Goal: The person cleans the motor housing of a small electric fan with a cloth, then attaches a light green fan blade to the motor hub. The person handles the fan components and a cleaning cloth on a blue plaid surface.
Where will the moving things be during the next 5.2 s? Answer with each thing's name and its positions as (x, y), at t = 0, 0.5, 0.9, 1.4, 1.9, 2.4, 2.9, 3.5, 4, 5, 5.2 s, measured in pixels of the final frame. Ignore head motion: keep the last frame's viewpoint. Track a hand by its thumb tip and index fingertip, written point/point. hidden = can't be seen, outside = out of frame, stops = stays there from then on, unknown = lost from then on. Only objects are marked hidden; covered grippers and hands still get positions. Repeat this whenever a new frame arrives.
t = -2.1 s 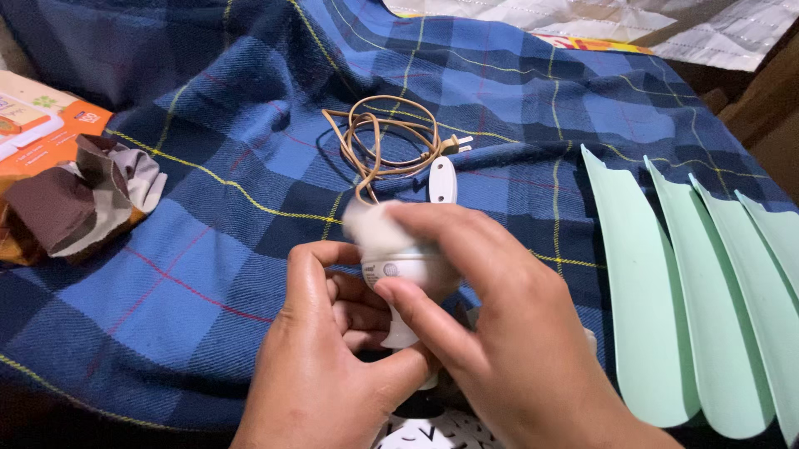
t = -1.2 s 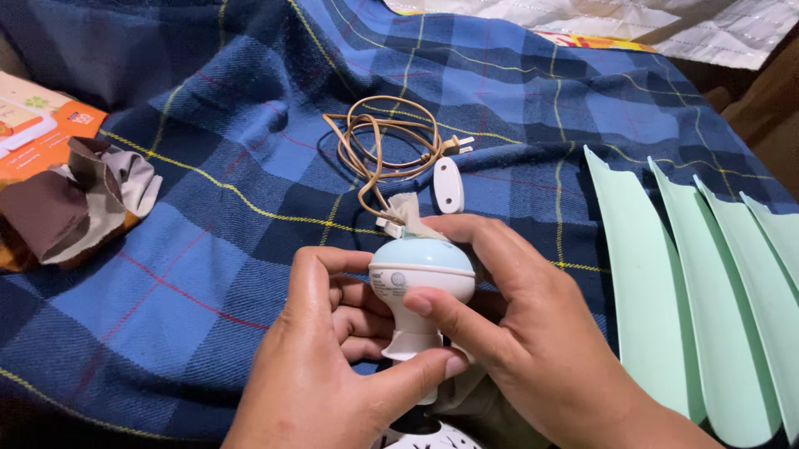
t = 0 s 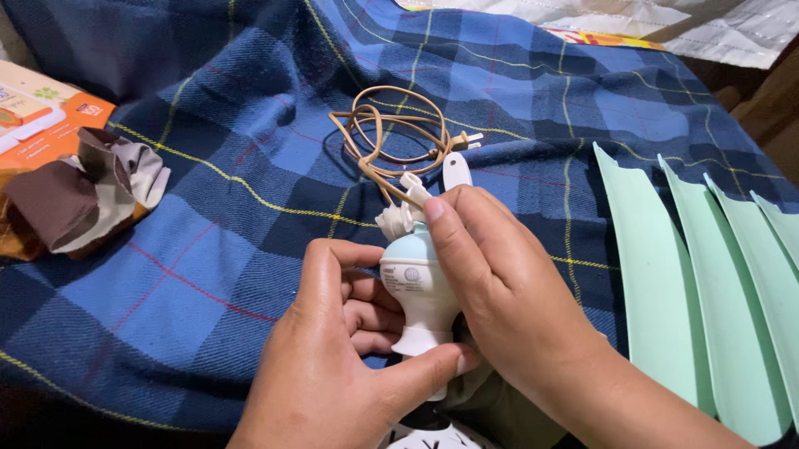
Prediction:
small beige wiping cloth: (397, 220) (405, 219) (395, 224) (434, 212) (405, 213) (433, 216) (398, 203) (456, 204) (480, 220) (467, 238) (462, 231)
right hand: (435, 209)/(431, 244) (421, 213)/(442, 221) (419, 211)/(427, 228) (424, 208)/(442, 220) (412, 210)/(420, 226) (403, 206)/(429, 220) (404, 205)/(420, 198) (488, 200)/(477, 173) (507, 188)/(455, 209) (472, 218)/(430, 223) (466, 213)/(433, 225)

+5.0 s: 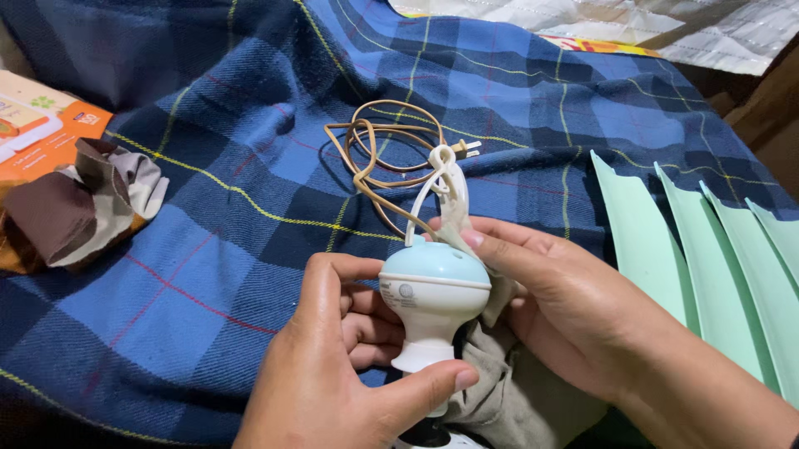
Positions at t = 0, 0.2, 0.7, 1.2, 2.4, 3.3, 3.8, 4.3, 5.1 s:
white fan motor housing with cord: (429, 334) (431, 335) (432, 333) (422, 331) (441, 237) (471, 219) (473, 215) (472, 213) (482, 210)
small beige wiping cloth: (468, 247) (463, 240) (460, 235) (470, 246) (487, 197) (592, 254) (577, 288) stops
light green fan blade: (645, 247) (645, 247) (645, 247) (645, 247) (645, 247) (645, 247) (645, 247) (647, 208) (711, 302)
left hand: (463, 373)/(388, 274) (466, 375)/(392, 275) (464, 373)/(392, 274) (447, 369)/(385, 278) (422, 117)/(403, 122) (471, 272)/(451, 210) (470, 265)/(452, 193) (461, 259)/(447, 194) (445, 238)/(421, 148)
right hand: (474, 228)/(431, 232) (468, 223)/(434, 234) (472, 224)/(434, 236) (490, 260)/(427, 258) (468, 271)/(448, 224) (549, 253)/(529, 216) (600, 268)/(580, 194) (611, 276)/(581, 196) (738, 262)/(715, 137)

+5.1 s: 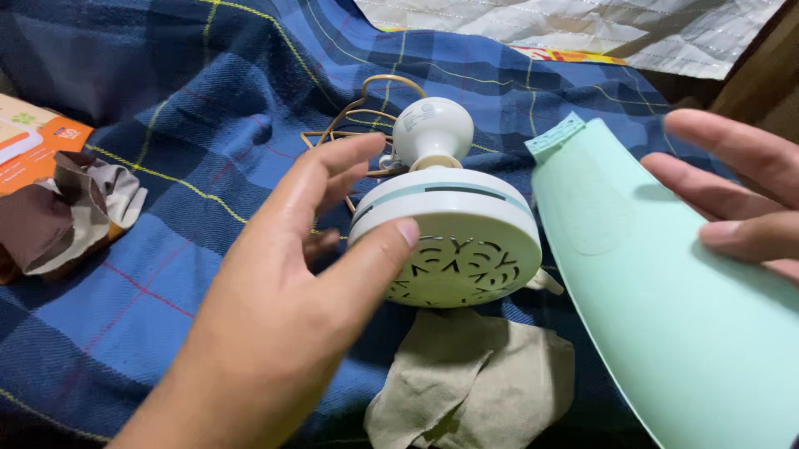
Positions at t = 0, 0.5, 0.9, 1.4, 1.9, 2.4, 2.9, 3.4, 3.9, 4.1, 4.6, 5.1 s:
white fan motor housing with cord: (443, 210) (443, 210) (443, 210) (443, 210) (443, 210) (469, 189) (472, 186) (477, 211) (459, 236) (459, 236) (459, 236) (458, 207)
light green fan blade: (668, 293) (651, 274) (601, 290) hidden hidden hidden hidden outside hidden hidden (151, 278) (189, 191)
left hand: (406, 236)/(386, 154) (463, 317)/(461, 158) (449, 296)/(452, 109) (406, 267)/(435, 156) (375, 280)/(384, 157) (385, 289)/(404, 172) (393, 315)/(418, 178) (360, 296)/(389, 166) (338, 360)/(375, 205) (276, 275)/(337, 176) (357, 198)/(370, 174) (306, 178)/(343, 185)
right hand: (701, 257)/(675, 139) (704, 224)/(656, 153) (653, 197)/(571, 118) (568, 190)/(518, 136) (561, 200)/(522, 151) (484, 268)/(453, 170) (468, 268)/(459, 170) (453, 253)/(443, 162) (464, 244)/(447, 116) (472, 210)/(435, 153) (467, 144)/(435, 132) (465, 268)/(483, 188)

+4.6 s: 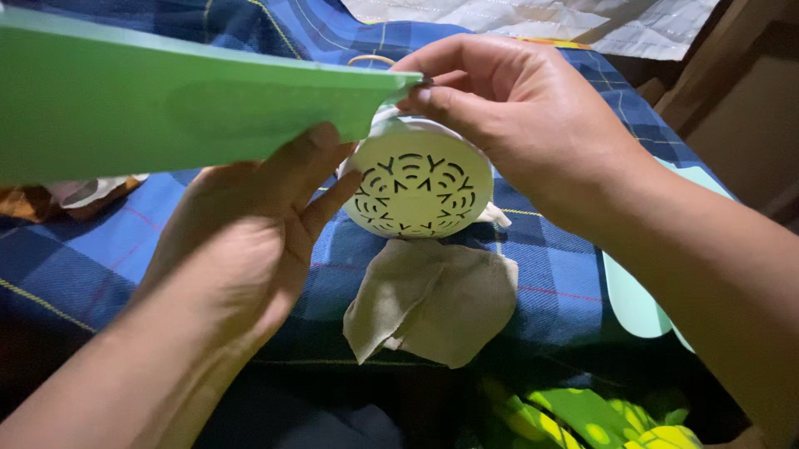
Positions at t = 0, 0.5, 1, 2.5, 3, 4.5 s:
white fan motor housing with cord: (417, 172) (425, 165) (450, 159) (454, 171) (462, 170) (471, 161)
light green fan blade: (175, 112) (188, 93) (192, 116) (219, 171) (224, 161) (232, 149)
left hand: (326, 131)/(338, 118) (287, 125)/(320, 138) (291, 155)/(324, 161) (338, 210)/(355, 213) (344, 203)/(359, 211) (350, 189)/(368, 192)
right hand: (418, 94)/(394, 89) (430, 212)/(449, 151) (462, 214)/(463, 130) (453, 225)/(436, 138) (458, 216)/(435, 137) (444, 178)/(444, 137)

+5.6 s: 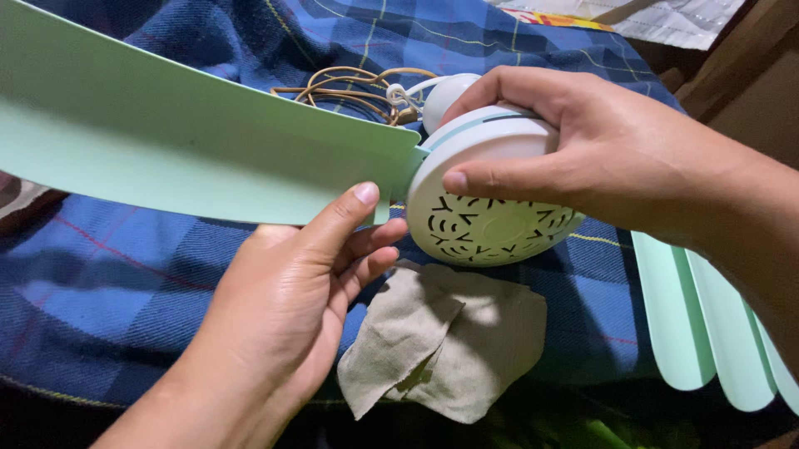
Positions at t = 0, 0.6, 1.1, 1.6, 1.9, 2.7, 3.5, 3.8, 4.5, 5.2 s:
white fan motor housing with cord: (489, 165) (459, 184) (479, 201) (479, 201) (479, 201) (479, 201) (479, 201) (479, 201) (479, 201) (469, 192)
light green fan blade: (187, 135) (222, 61) (255, 71) (308, 61) (287, 66) (348, 74) (352, 76) (350, 75) (333, 68) (191, 121)
left hand: (358, 195)/(379, 199) (334, 153)/(351, 154) (347, 145)/(367, 138) (371, 139)/(390, 119) (364, 141)/(378, 115) (390, 137)/(398, 112) (394, 141)/(410, 129) (402, 143)/(413, 139) (397, 148)/(404, 130) (356, 188)/(377, 178)
right hand: (456, 182)/(446, 140) (422, 162)/(431, 112) (408, 118)/(403, 120) (437, 107)/(428, 127) (422, 105)/(424, 130) (465, 94)/(441, 109) (492, 90)/(451, 96) (487, 99)/(454, 105) (464, 100)/(445, 109) (393, 143)/(414, 153)

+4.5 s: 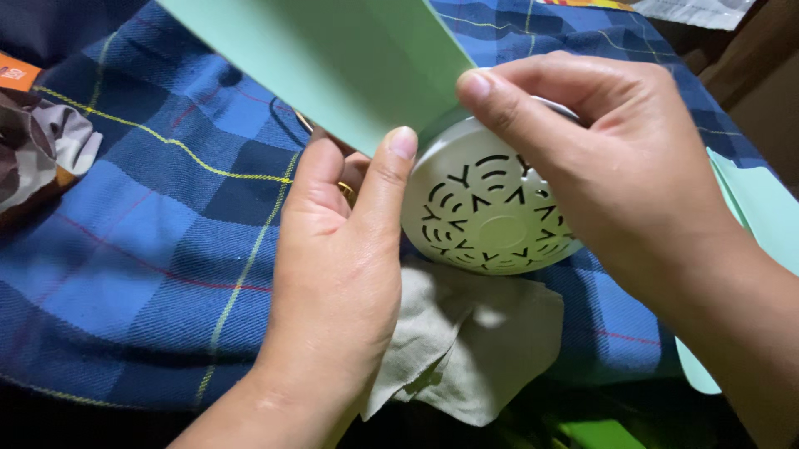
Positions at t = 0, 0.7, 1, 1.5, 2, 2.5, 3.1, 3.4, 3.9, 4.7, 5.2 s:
white fan motor housing with cord: (487, 197) (479, 188) (492, 187) (494, 192) (486, 189) (493, 178) (492, 188) (491, 187) (485, 184) (508, 172) (520, 177)
light green fan blade: (337, 56) (187, 113) (204, 115) (205, 119) (198, 106) (209, 85) (229, 86) (234, 86) (190, 87) (195, 94) (229, 88)
left hand: (404, 142)/(411, 123) (361, 184)/(382, 173) (368, 191)/(387, 171) (397, 199)/(415, 183) (376, 185)/(392, 149) (380, 170)/(386, 140) (396, 171)/(395, 147) (403, 172)/(402, 150) (384, 180)/(395, 155) (380, 194)/(369, 169) (390, 174)/(396, 148)
right hand: (476, 91)/(454, 101) (399, 136)/(421, 147) (409, 124)/(394, 104) (438, 131)/(449, 144) (417, 132)/(415, 136) (481, 80)/(428, 98) (480, 57)/(447, 117) (477, 52)/(445, 111) (449, 76)/(429, 90) (500, 241)/(573, 124) (532, 242)/(538, 175)

